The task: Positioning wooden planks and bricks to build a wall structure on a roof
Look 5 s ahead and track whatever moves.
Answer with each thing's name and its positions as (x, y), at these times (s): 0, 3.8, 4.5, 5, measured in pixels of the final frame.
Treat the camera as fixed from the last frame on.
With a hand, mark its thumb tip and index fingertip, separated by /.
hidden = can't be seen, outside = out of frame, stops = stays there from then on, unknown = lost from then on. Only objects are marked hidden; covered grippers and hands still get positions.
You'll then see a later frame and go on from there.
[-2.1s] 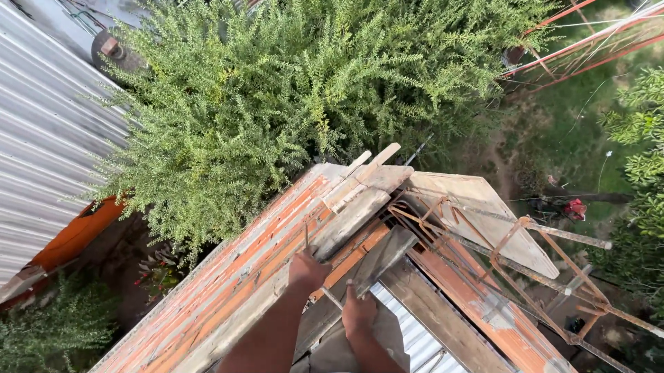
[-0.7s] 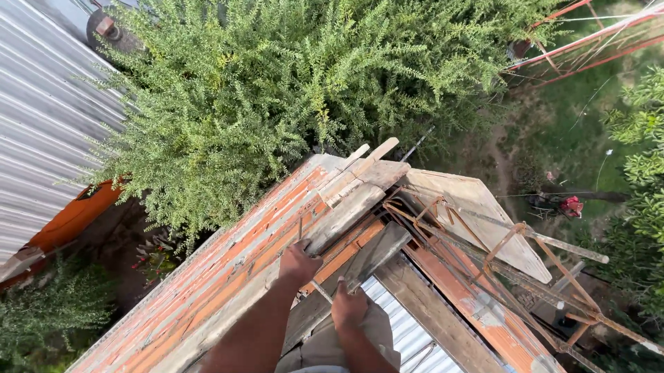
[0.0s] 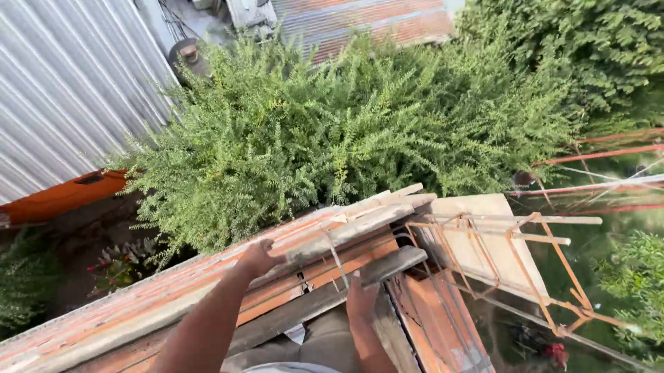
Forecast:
left hand: (288, 258)/(271, 241) outside outside outside
right hand: (357, 276)/(380, 284) outside outside outside

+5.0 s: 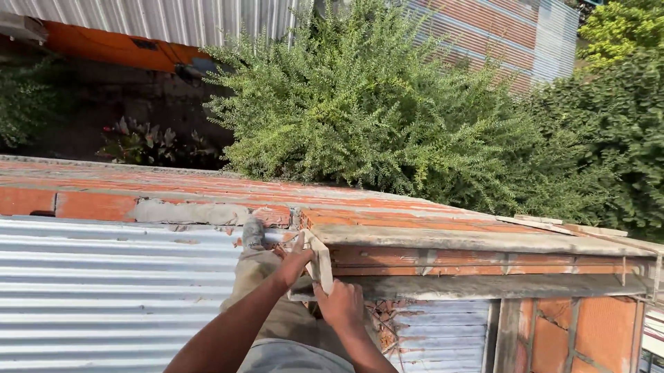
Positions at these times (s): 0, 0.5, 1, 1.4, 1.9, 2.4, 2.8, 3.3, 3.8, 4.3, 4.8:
left hand: (313, 253)/(300, 233) (332, 272)/(304, 240) (329, 279)/(315, 261) (324, 276)/(311, 266) (336, 278)/(324, 268) (336, 280)/(323, 270) (336, 283)/(323, 272) (331, 281)/(318, 271) (328, 278)/(315, 268) (334, 272)/(315, 264) (335, 272)/(320, 260)
right hand: (314, 286)/(333, 295) (361, 254)/(365, 228) (339, 238)/(338, 234) (345, 238)/(346, 243) (358, 241)/(350, 232) (354, 243)/(347, 232) (352, 242)/(345, 230) (354, 245)/(348, 234) (352, 245)/(347, 232) (343, 247)/(341, 232) (345, 244)/(344, 225)

